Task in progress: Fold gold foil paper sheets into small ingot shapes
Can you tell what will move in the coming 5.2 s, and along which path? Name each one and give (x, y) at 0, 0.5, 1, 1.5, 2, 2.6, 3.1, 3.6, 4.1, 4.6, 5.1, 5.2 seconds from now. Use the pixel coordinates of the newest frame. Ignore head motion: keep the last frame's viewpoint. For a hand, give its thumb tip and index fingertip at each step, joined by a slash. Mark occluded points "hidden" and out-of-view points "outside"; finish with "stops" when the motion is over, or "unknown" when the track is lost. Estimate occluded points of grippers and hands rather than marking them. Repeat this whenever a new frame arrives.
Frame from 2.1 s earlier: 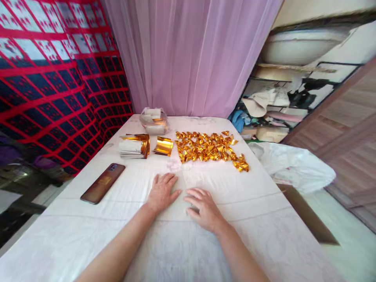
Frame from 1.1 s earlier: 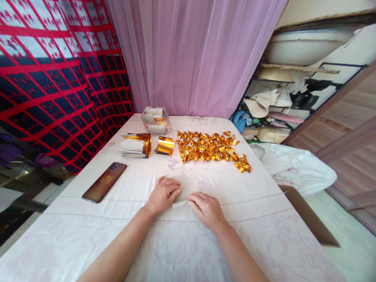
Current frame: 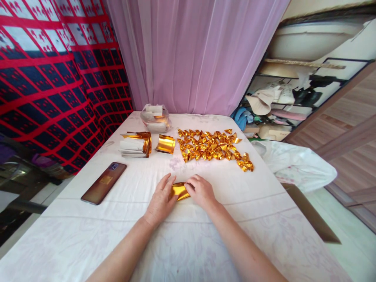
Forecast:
left hand: (173, 194)/(176, 178) (174, 189)/(174, 182) (176, 187)/(177, 182) (175, 185)/(177, 183) (175, 186)/(177, 183) (176, 186)/(179, 187) (177, 186)/(179, 186) (177, 184)/(177, 187) stops
right hand: (187, 184)/(185, 186) (187, 185)/(185, 180) (189, 185)/(187, 179) (189, 187)/(186, 181) (191, 183)/(188, 185) (192, 183)/(188, 184) (192, 181)/(188, 183) (194, 183)/(189, 183) (197, 183)/(192, 183) stops

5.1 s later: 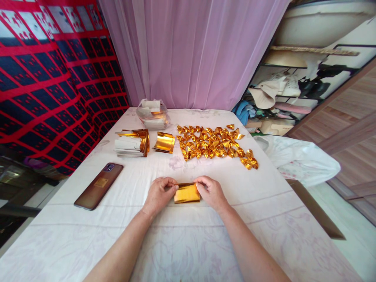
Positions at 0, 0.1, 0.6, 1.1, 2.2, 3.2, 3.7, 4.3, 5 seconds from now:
left hand: (176, 186)/(176, 186) (176, 186)/(176, 187) (175, 185)/(177, 182) (175, 186)/(177, 181) (178, 192)/(180, 185) (179, 199)/(180, 186) (180, 201)/(180, 186) (188, 201)/(181, 186) (173, 204)/(180, 186)
right hand: (199, 184)/(193, 184) (198, 184)/(193, 184) (197, 184)/(192, 183) (197, 184)/(191, 184) (192, 188)/(191, 186) (187, 201)/(191, 187) (193, 202)/(190, 187) (195, 202)/(191, 188) (201, 201)/(192, 189)

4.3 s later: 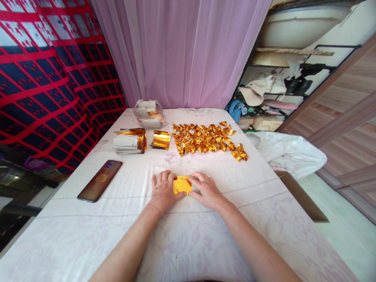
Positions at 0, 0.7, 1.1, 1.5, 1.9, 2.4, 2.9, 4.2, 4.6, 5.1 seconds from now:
left hand: (184, 192)/(177, 179) (170, 195)/(176, 179) (171, 194)/(176, 178) (170, 195)/(176, 178) (172, 193)/(175, 176) (171, 182)/(173, 176) (172, 186)/(174, 183) (175, 183)/(172, 186) (172, 185)/(173, 185) (172, 183)/(173, 178)
right hand: (190, 193)/(186, 181) (196, 191)/(187, 181) (178, 192)/(179, 195) (191, 187)/(190, 180) (189, 179)/(188, 180) (192, 181)/(190, 182) (188, 184)/(187, 180) (192, 181)/(190, 186) (191, 181)/(190, 188) (191, 181)/(192, 185)

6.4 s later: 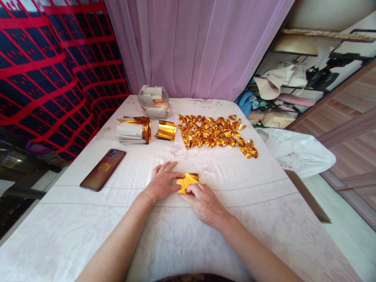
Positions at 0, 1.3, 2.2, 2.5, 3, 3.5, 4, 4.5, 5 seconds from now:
left hand: (178, 187)/(184, 178) (182, 194)/(184, 178) (183, 190)/(183, 190) (182, 186)/(180, 188) (183, 181)/(176, 186) (182, 182)/(177, 183) (192, 198)/(197, 189) (195, 205)/(195, 190) (195, 206)/(195, 190)
right hand: (186, 198)/(178, 196) (202, 189)/(196, 186) (200, 187)/(198, 188) (200, 183)/(197, 184) stops

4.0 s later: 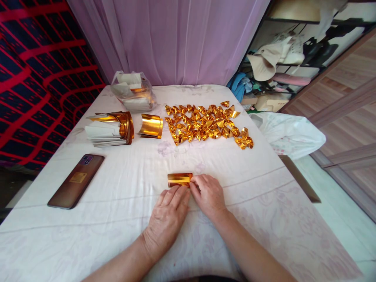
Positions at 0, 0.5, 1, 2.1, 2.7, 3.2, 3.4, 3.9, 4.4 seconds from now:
left hand: (184, 203)/(190, 192) (188, 209)/(188, 192) (189, 210)/(188, 192) (189, 210)/(187, 192) (189, 207)/(190, 189) (182, 210)/(179, 191) (176, 210)/(174, 192) (176, 206)/(174, 190) (174, 205)/(175, 188)
right hand: (192, 181)/(192, 185) (193, 181)/(192, 184) (192, 181)/(192, 185) (195, 184)/(194, 186) (191, 198)/(187, 184) (192, 198)/(188, 185) (192, 197)/(188, 185) (184, 199)/(181, 183) (185, 205)/(183, 186)

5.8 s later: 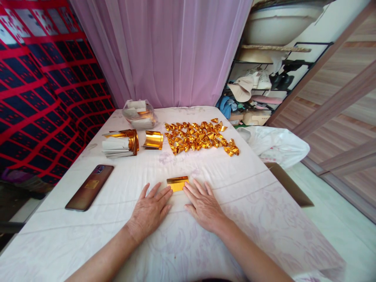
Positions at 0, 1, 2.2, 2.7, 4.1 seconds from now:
gold foil paper sheet: (177, 184) (178, 184) (180, 188) (186, 189) (184, 186)
left hand: (170, 204)/(174, 192) (167, 184)/(168, 177) (172, 191)/(170, 179) (173, 192)/(173, 181) (180, 203)/(180, 188)
right hand: (185, 205)/(182, 188) (186, 205)/(182, 190) (195, 189)/(191, 189) (193, 182)/(191, 180) (200, 197)/(191, 187)

